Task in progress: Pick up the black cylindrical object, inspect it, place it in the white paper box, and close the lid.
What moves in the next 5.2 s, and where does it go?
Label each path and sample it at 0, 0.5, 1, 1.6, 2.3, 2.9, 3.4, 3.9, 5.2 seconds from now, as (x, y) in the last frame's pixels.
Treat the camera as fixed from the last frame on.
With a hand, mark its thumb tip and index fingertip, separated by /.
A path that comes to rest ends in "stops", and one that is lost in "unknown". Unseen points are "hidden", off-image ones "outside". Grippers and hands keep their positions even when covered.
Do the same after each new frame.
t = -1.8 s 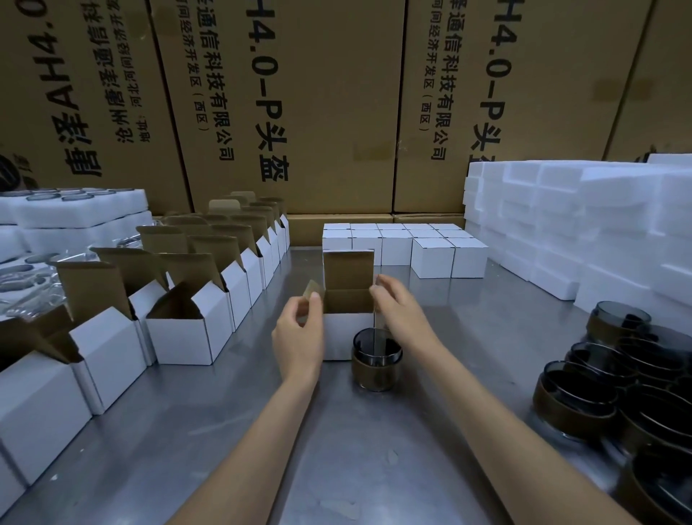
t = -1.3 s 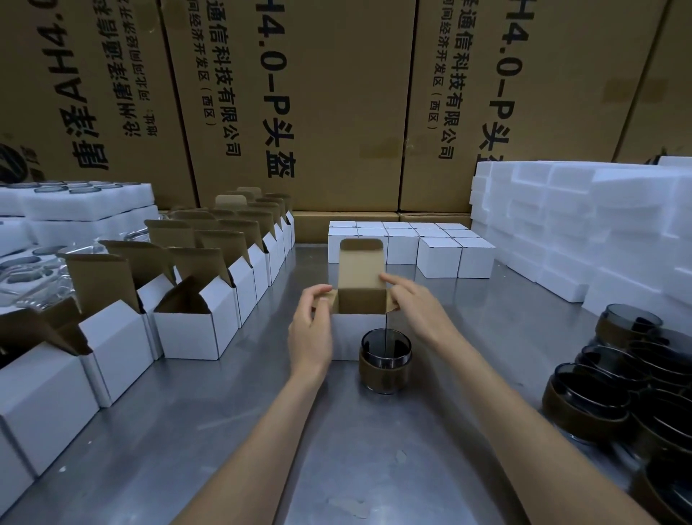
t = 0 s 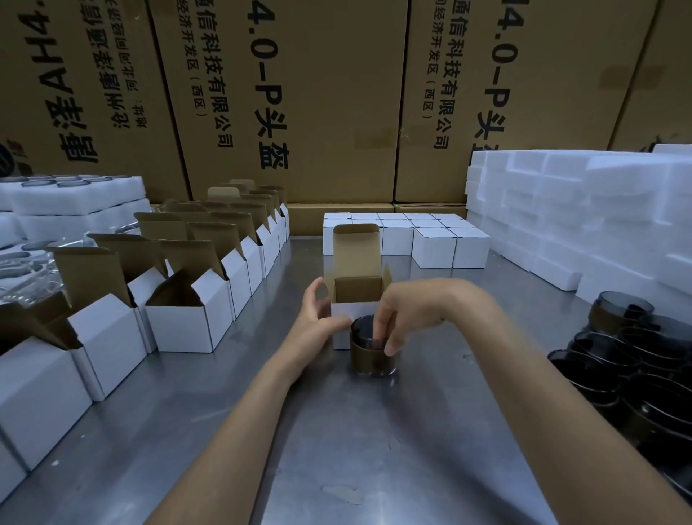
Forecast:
white paper box: (356, 310) (369, 314) (369, 316) (367, 319) (365, 322) (360, 322) (355, 313) (377, 290) (401, 247)
black glass cup with brown band: (373, 347) (369, 278) (365, 297) (365, 297) hidden hidden hidden hidden hidden
left hand: (357, 321)/(328, 276) (364, 327)/(335, 284) (363, 328)/(337, 283) (349, 292)/(345, 269) (360, 292)/(355, 282) (358, 303)/(355, 286) (339, 288)/(331, 280) (383, 289)/(368, 272) (397, 256)/(382, 249)
right hand: (382, 350)/(370, 346) (374, 277)/(360, 266) (371, 264)/(356, 270) (378, 292)/(373, 275) (376, 293)/(368, 282) (372, 292)/(369, 288) (364, 293)/(355, 285) (399, 264)/(397, 270) (439, 258)/(461, 247)

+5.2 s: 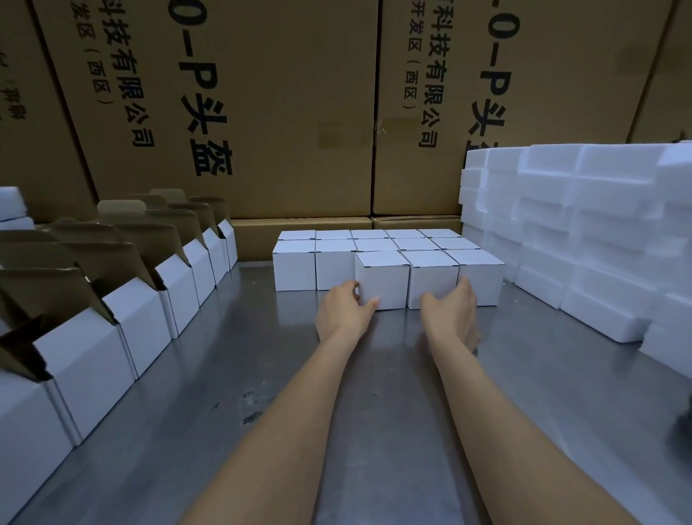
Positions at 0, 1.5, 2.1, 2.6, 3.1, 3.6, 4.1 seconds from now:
black glass cup with brown band: outside outside outside (673, 434) (353, 450) (339, 428) (343, 441)
left hand: (376, 293)/(356, 283) (342, 357)/(361, 345) (309, 454)/(338, 453) (302, 442)/(330, 446) (341, 460)/(328, 399) (370, 497)/(324, 389) (356, 501)/(340, 397)
right hand: (437, 296)/(465, 278) (411, 335)/(427, 308) (529, 338)/(526, 319) (659, 388)/(633, 373) (347, 393)/(317, 421) (365, 447)/(359, 383) (332, 494)/(374, 408)

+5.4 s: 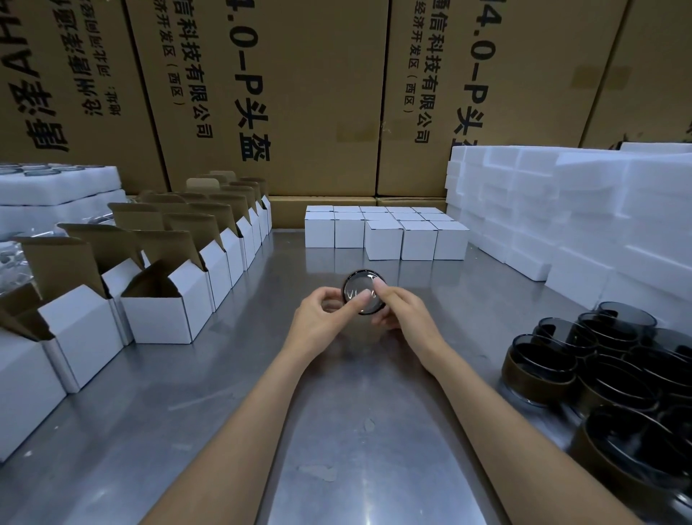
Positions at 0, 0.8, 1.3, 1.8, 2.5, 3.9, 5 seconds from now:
black glass cup with brown band: (364, 292) (355, 296) (362, 298) (358, 296) (360, 297) (358, 310) (352, 328)
white paper box: (166, 303) (166, 303) (166, 303) (166, 303) (166, 303) (166, 303) (311, 300)
left hand: (370, 294)/(352, 298) (358, 324)/(342, 273) (349, 323)/(348, 279) (345, 319)/(345, 275) (349, 319)/(357, 274) (346, 307)/(343, 282) (340, 279)/(328, 263)
right hand: (373, 278)/(365, 300) (359, 321)/(365, 278) (378, 324)/(371, 281) (370, 317)/(372, 274) (370, 316)/(363, 268) (345, 324)/(368, 295) (350, 314)/(356, 298)

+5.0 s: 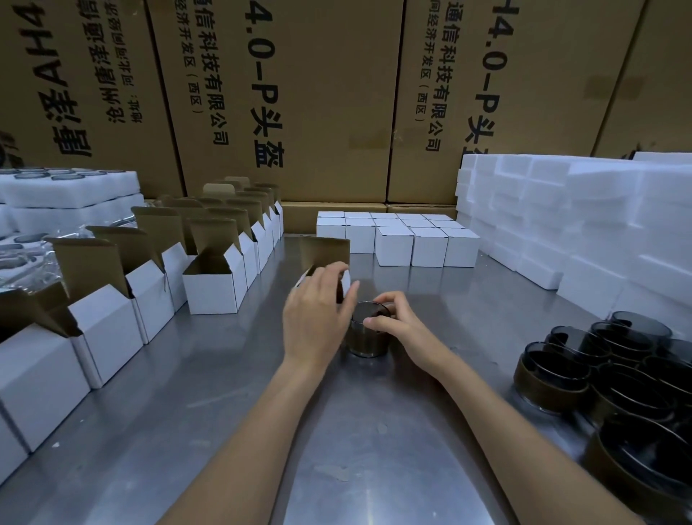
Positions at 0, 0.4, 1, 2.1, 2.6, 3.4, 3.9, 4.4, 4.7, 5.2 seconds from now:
black glass cup with brown band: (368, 330) (372, 323) (372, 323) (394, 326) (379, 248) (358, 304) (368, 304) hidden hidden hidden
white paper box: (324, 303) (322, 305) (339, 307) (341, 310) (361, 316) (366, 321) stops
left hand: (353, 283)/(342, 268) (312, 276)/(293, 252) (299, 276)/(315, 262) (301, 277)/(317, 259) (325, 284)/(343, 265) (331, 292)/(349, 267) (320, 280)/(332, 263) (337, 294)/(357, 294) (365, 299)/(362, 286) (361, 297)/(361, 290)
right hand: (363, 318)/(369, 302) (352, 310)/(355, 274) (361, 301)/(366, 285) (379, 306)/(392, 323) (391, 238)/(389, 249) (366, 288)/(375, 313) (410, 283)/(404, 267) (387, 292)/(372, 288) (374, 290)/(373, 284) (368, 303)/(370, 289)

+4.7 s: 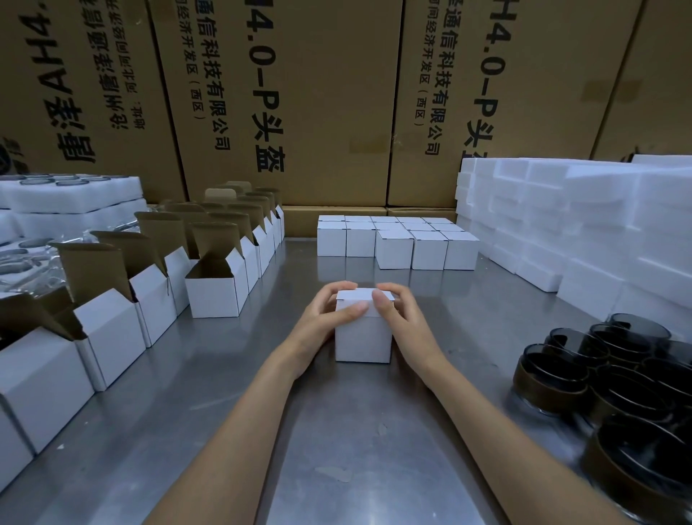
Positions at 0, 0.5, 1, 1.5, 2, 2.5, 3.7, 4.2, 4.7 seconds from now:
white paper box: (363, 327) (365, 325) (355, 290) (364, 258) (365, 251) stops
black glass cup with brown band: (575, 347) (575, 347) (575, 347) (575, 347) (575, 347) (575, 347) (575, 347) (548, 340) (503, 335)
left hand: (365, 302)/(362, 290) (361, 300)/(362, 293) (347, 297)/(336, 281) (355, 264)/(341, 263) (355, 257)/(344, 258) (354, 258)/(343, 265) (366, 321)/(363, 324) (362, 324)/(365, 329) (361, 324)/(366, 330)
right hand: (374, 293)/(373, 287) (369, 306)/(371, 292) (387, 285)/(393, 281) (384, 265)/(384, 256) (387, 259)/(386, 266) (389, 260)/(385, 261) (395, 323)/(396, 316) (471, 321)/(498, 314) (421, 304)/(437, 299)

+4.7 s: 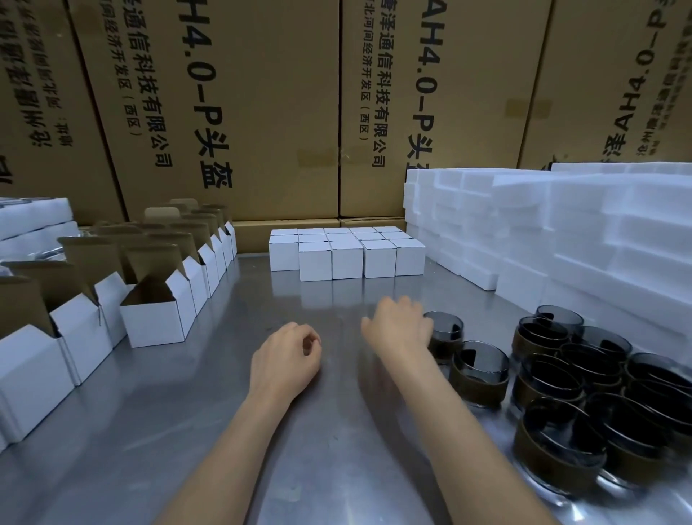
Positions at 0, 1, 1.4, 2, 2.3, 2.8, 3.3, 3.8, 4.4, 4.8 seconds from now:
black glass cup with brown band: (442, 336) (332, 333) (326, 327) (329, 334) (330, 325) (327, 322) (326, 322) (325, 325) stops
left hand: (312, 337)/(317, 342) (343, 354)/(328, 319) (330, 356)/(316, 313) (323, 354)/(323, 317) (318, 352)/(321, 298) (330, 323)/(314, 337) (326, 322)/(316, 342) (329, 349)/(310, 295) (319, 351)/(319, 304) (321, 352)/(320, 300)
right hand: (369, 312)/(384, 306) (330, 352)/(330, 326) (332, 356)/(327, 310) (333, 358)/(329, 312) (327, 352)/(330, 309) (335, 321)/(329, 332) (334, 321)/(332, 330) (333, 350)/(337, 304) (330, 346)/(325, 299) (326, 347)/(328, 303)

